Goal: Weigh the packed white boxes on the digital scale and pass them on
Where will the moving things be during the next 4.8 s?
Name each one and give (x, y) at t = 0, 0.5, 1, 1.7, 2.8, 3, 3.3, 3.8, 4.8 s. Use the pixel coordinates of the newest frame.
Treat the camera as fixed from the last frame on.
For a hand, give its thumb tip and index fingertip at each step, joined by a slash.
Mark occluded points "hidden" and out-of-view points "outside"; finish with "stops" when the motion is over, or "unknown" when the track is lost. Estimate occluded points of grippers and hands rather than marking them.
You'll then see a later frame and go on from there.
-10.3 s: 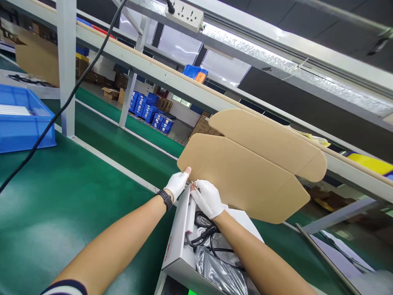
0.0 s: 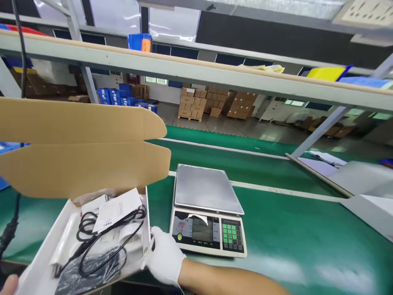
white box with open brown lid, cable and leaflet: (98, 238) (155, 195) (212, 183) (212, 184) (212, 184) (212, 184) (205, 189) stops
thin white pen: hidden hidden hidden hidden (291, 167) (211, 147) (180, 150) stops
right hand: (146, 251)/(147, 243) (213, 203)/(211, 206) (244, 170)/(241, 161) (259, 172)/(254, 168) (268, 155)/(256, 159) (197, 149)/(197, 155) (175, 150)/(177, 151) stops

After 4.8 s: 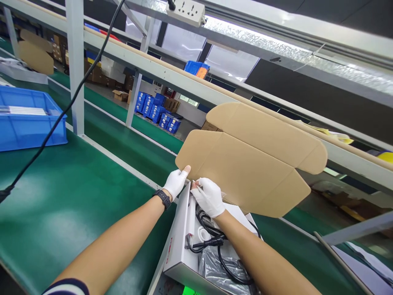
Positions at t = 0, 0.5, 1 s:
white box with open brown lid, cable and leaflet: (212, 246) (217, 244) outside
thin white pen: (198, 187) outside hidden
left hand: (191, 165)/(189, 176) (191, 211)/(188, 204) outside
right hand: (195, 181)/(196, 187) (298, 244)/(293, 230) outside

